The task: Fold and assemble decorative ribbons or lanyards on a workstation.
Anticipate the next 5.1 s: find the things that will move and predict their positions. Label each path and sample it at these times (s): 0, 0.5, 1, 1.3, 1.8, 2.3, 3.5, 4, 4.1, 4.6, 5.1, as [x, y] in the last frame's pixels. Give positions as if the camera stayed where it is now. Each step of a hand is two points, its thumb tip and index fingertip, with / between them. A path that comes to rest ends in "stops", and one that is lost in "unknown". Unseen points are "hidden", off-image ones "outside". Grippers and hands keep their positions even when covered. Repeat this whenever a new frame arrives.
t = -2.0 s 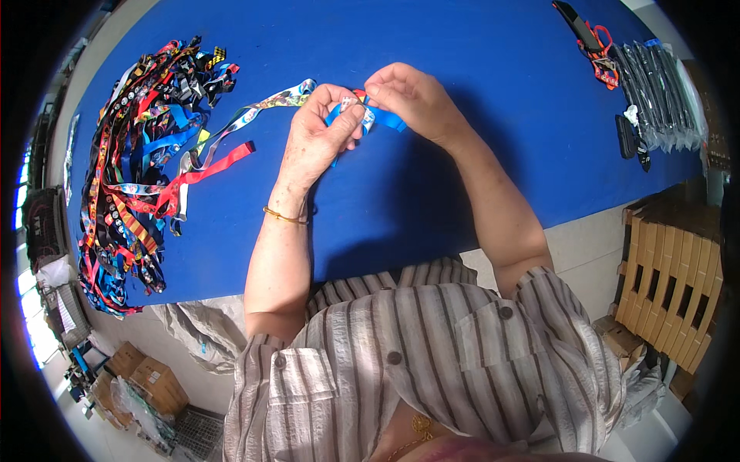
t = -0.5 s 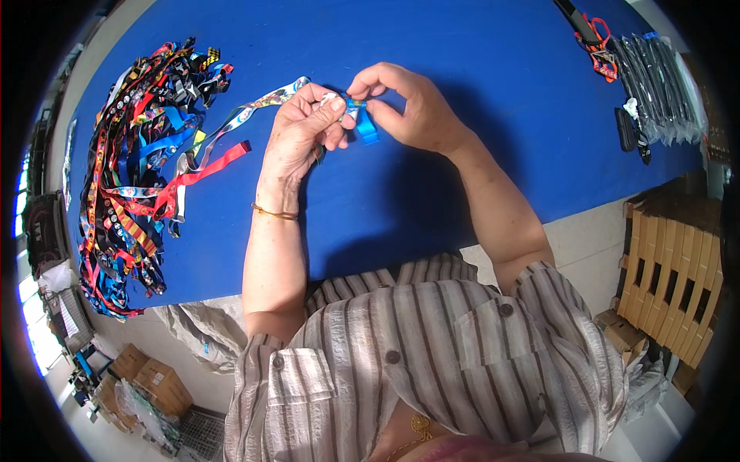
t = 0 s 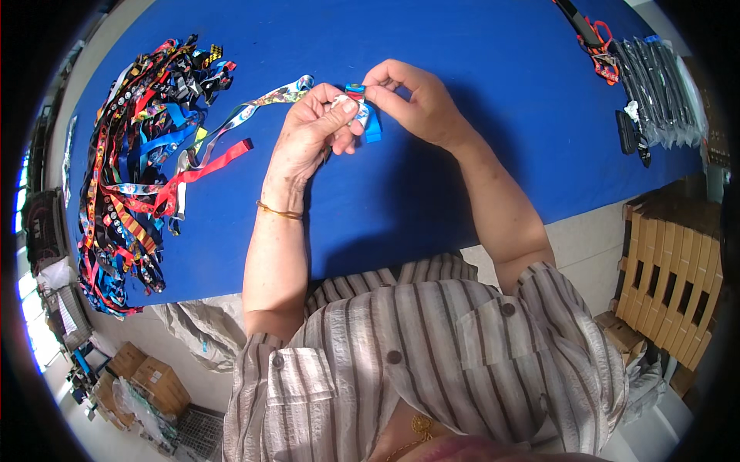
blue cartoon-print ribbon: [361, 109] [360, 113] [353, 108] [355, 108] [353, 102] [354, 101] [381, 124] [371, 90] [367, 88] [363, 100] [353, 105]
left hand: [349, 99]/[349, 105] [337, 93]/[342, 101] [349, 108]/[339, 106] [356, 109]/[342, 110] [364, 110]/[347, 110] [358, 110]/[344, 113] [363, 130]/[361, 127] [359, 103]/[351, 100] [356, 105]/[346, 100] [345, 100]/[352, 81] [355, 102]/[347, 79]
right hand: [371, 92]/[369, 89] [372, 100]/[366, 96] [365, 108]/[360, 95] [368, 109]/[362, 96] [369, 105]/[366, 87] [364, 103]/[365, 93] [372, 112]/[370, 117] [380, 72]/[382, 75] [381, 73]/[383, 71] [377, 81]/[380, 80] [367, 87]/[368, 91]

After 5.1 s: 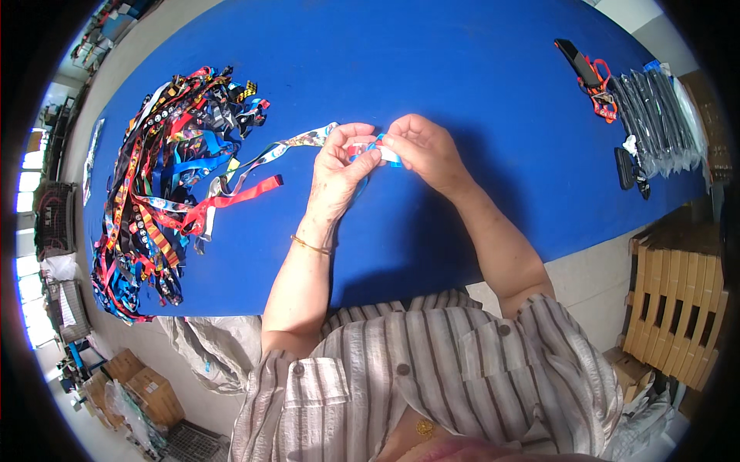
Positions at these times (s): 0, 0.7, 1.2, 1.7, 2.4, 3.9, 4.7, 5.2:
blue cartoon-print ribbon: [376, 152] [377, 152] [379, 156] [374, 155] [378, 145] [381, 153] [376, 145] [370, 133]
left hand: [378, 151]/[371, 128] [374, 151]/[372, 134] [378, 156]/[374, 137] [373, 149]/[369, 133] [366, 135]/[367, 137] [374, 146]/[365, 144] [359, 136]/[362, 142] [373, 143]/[377, 137]
right hand: [388, 137]/[390, 141] [390, 145]/[386, 144] [403, 133]/[404, 129] [385, 146]/[382, 144] [391, 132]/[387, 140] [398, 132]/[398, 127] [387, 142]/[384, 142] [384, 140]/[382, 142]

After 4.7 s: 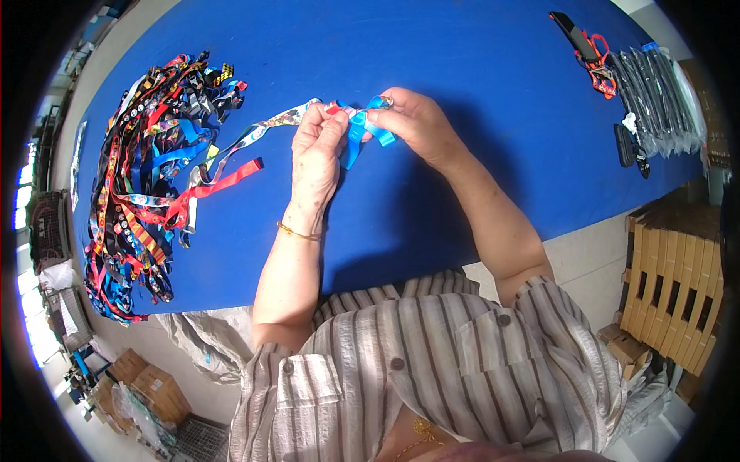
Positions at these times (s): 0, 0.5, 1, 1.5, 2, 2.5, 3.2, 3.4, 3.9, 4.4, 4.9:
blue cartoon-print ribbon: [360, 120] [353, 108] [361, 123] [377, 141] [387, 136] [377, 149] [380, 148] [385, 147] [369, 127] [366, 123] [367, 130]
left hand: [341, 112]/[344, 117] [356, 118]/[361, 111] [348, 120]/[370, 112] [365, 137]/[383, 135] [360, 157]/[382, 134] [363, 140]/[377, 142] [375, 139]/[375, 148] [378, 140]/[375, 151] [354, 120]/[357, 134] [344, 116]/[363, 121] [350, 125]/[356, 123]
right hand: [372, 116]/[368, 117] [368, 114]/[366, 116] [385, 96]/[382, 89] [368, 115]/[376, 122] [381, 106]/[386, 116] [369, 129]/[372, 133] [370, 120]/[386, 130] [374, 114]/[385, 122] [380, 113]/[366, 100] [384, 103]/[367, 99] [378, 113]/[367, 108]

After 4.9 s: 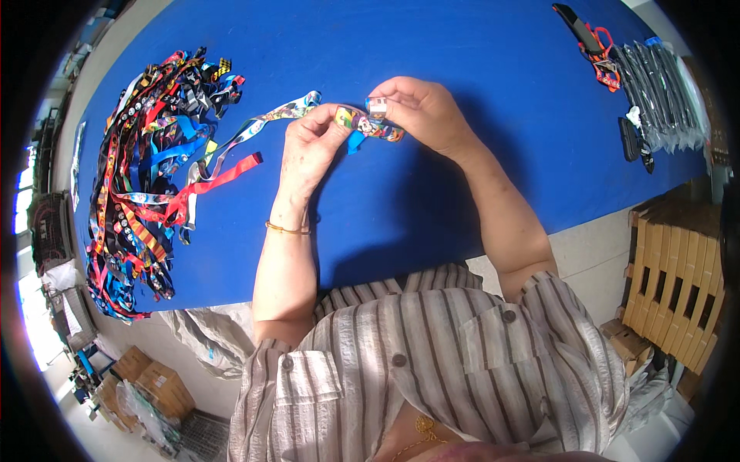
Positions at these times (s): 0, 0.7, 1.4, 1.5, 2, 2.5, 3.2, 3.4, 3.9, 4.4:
blue cartoon-print ribbon: [368, 122] [365, 119] [362, 115] [361, 114] [382, 105] [382, 109] [375, 102] [366, 101] [389, 108] [381, 109]
left hand: [351, 117]/[356, 115] [335, 102]/[352, 117] [321, 104]/[351, 125] [324, 107]/[352, 124] [361, 116]/[357, 115] [337, 111]/[337, 107] [380, 141]/[381, 111] [378, 141]/[378, 112] [368, 122]/[365, 112] [330, 121]/[325, 114]
right hand: [379, 105]/[368, 100] [377, 97]/[369, 106] [383, 91]/[375, 115] [381, 92]/[378, 115] [404, 89]/[411, 100] [426, 88]/[432, 93] [395, 102]/[395, 100] [391, 102]/[393, 100] [412, 73]/[408, 73] [416, 67]/[411, 67]

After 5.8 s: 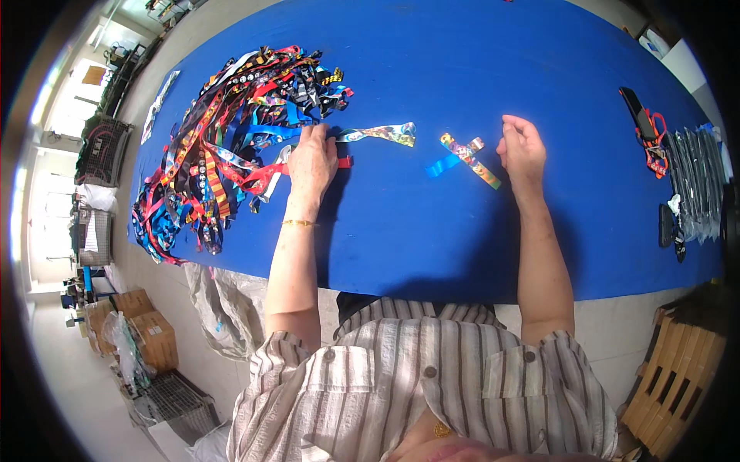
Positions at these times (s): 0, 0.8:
green and yellow patterned lanyard: [372, 133] [350, 191]
left hand: [328, 137]/[324, 128] [408, 190]/[416, 177]
right hand: [507, 124]/[503, 120] [432, 178]/[427, 174]

